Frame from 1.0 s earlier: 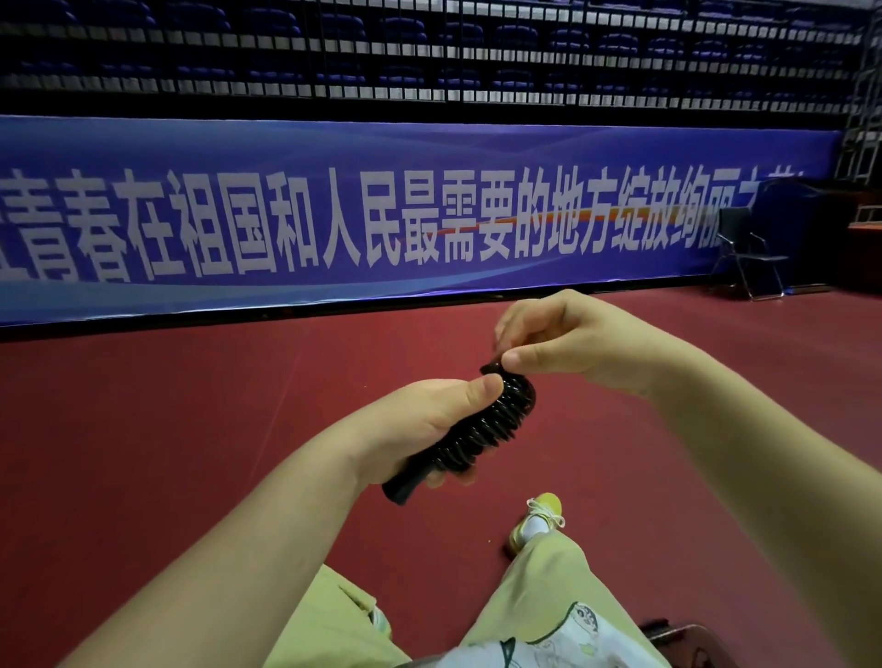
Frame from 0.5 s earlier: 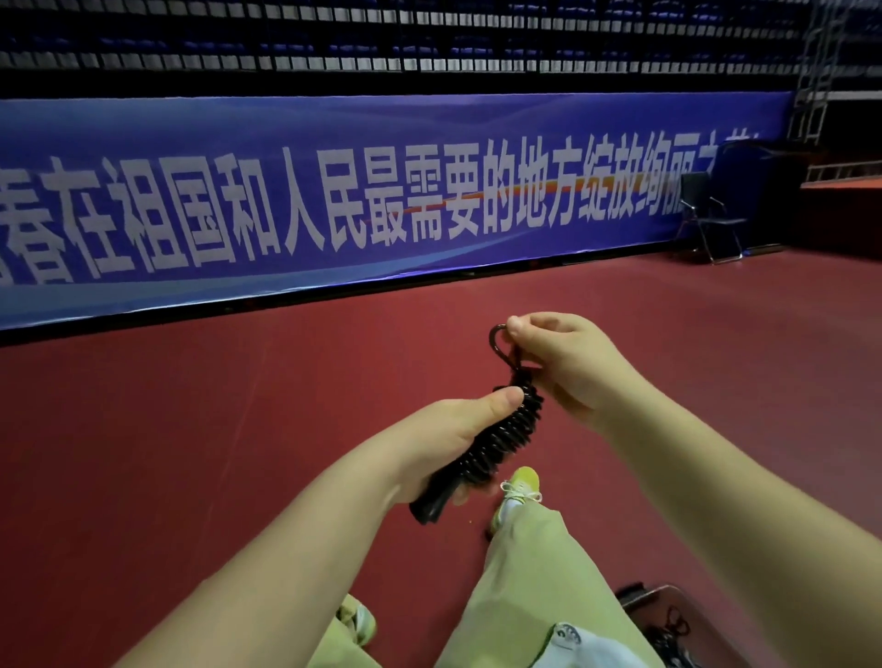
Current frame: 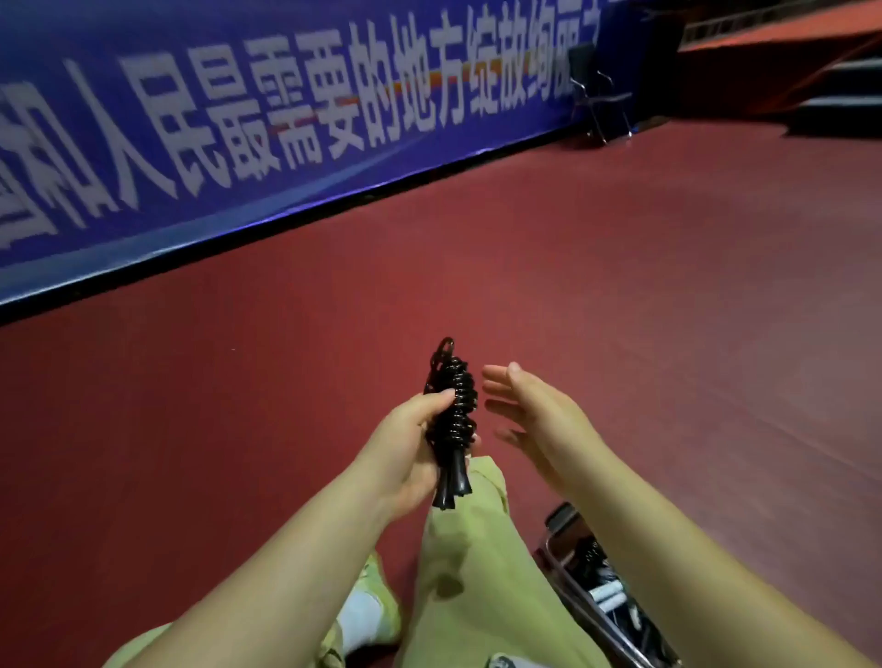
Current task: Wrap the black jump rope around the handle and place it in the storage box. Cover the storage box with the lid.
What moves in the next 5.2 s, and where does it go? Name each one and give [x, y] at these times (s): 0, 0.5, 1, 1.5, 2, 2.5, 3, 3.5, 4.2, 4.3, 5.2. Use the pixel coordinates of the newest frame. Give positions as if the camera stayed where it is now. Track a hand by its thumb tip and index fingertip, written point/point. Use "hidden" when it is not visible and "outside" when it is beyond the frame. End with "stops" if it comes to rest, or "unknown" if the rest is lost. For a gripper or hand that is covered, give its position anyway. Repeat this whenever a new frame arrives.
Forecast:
black jump rope: [451, 420] [607, 463] [622, 548] [625, 542] [625, 541] [625, 541] hidden hidden hidden hidden hidden
translucent box lid with black handle: hidden [576, 658] [576, 658] [576, 658] [567, 642] [610, 612] [621, 592] [624, 597] [632, 590] [629, 600] [609, 613]
left hand: [455, 396]/[473, 399] [621, 458]/[622, 458] [600, 510]/[589, 524] [596, 529]/[581, 545] [584, 530]/[569, 546] [580, 502]/[566, 518] [584, 522]/[560, 516] [568, 530]/[558, 535] [570, 526]/[564, 523] [571, 523]/[565, 523] [553, 523]/[549, 517]
right hand: [502, 365]/[477, 368] [604, 460]/[609, 456] [622, 553]/[639, 563] [610, 576]/[634, 581] [596, 624]/[609, 623] [633, 558]/[641, 569] [676, 540]/[683, 545] [729, 603]/[705, 605] [729, 598]/[710, 610] [726, 601]/[705, 642] outside

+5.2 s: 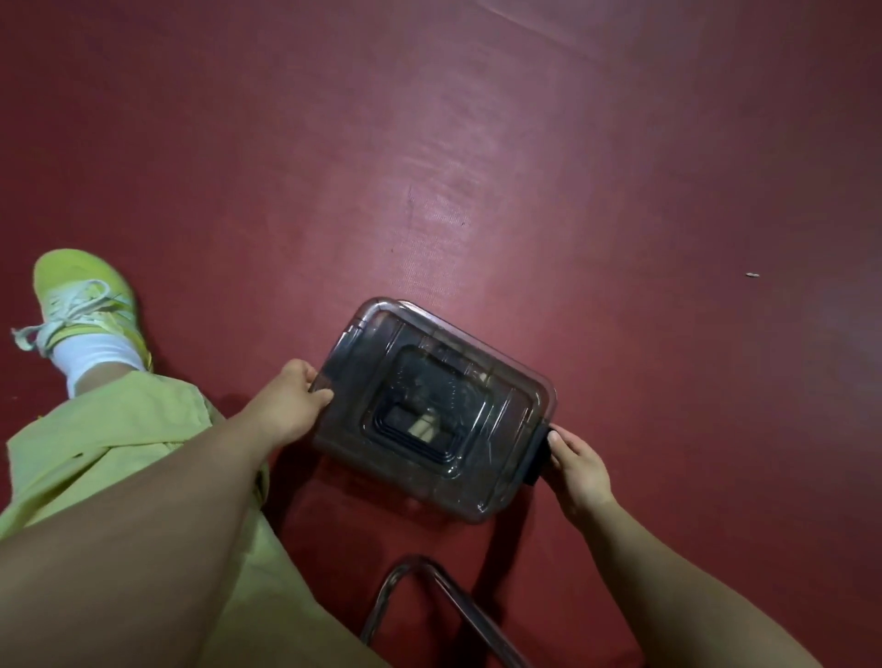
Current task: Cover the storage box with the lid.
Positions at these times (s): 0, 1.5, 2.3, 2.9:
translucent box lid with black handle: [431, 409] [422, 407] [441, 406] [448, 393]
left hand: [329, 390]/[318, 385] [334, 394]/[333, 386] [352, 372]/[344, 353] [366, 381]/[344, 372]
right hand: [547, 440]/[537, 432] [513, 440]/[531, 426] [530, 436]/[532, 428] [539, 406]/[540, 415]

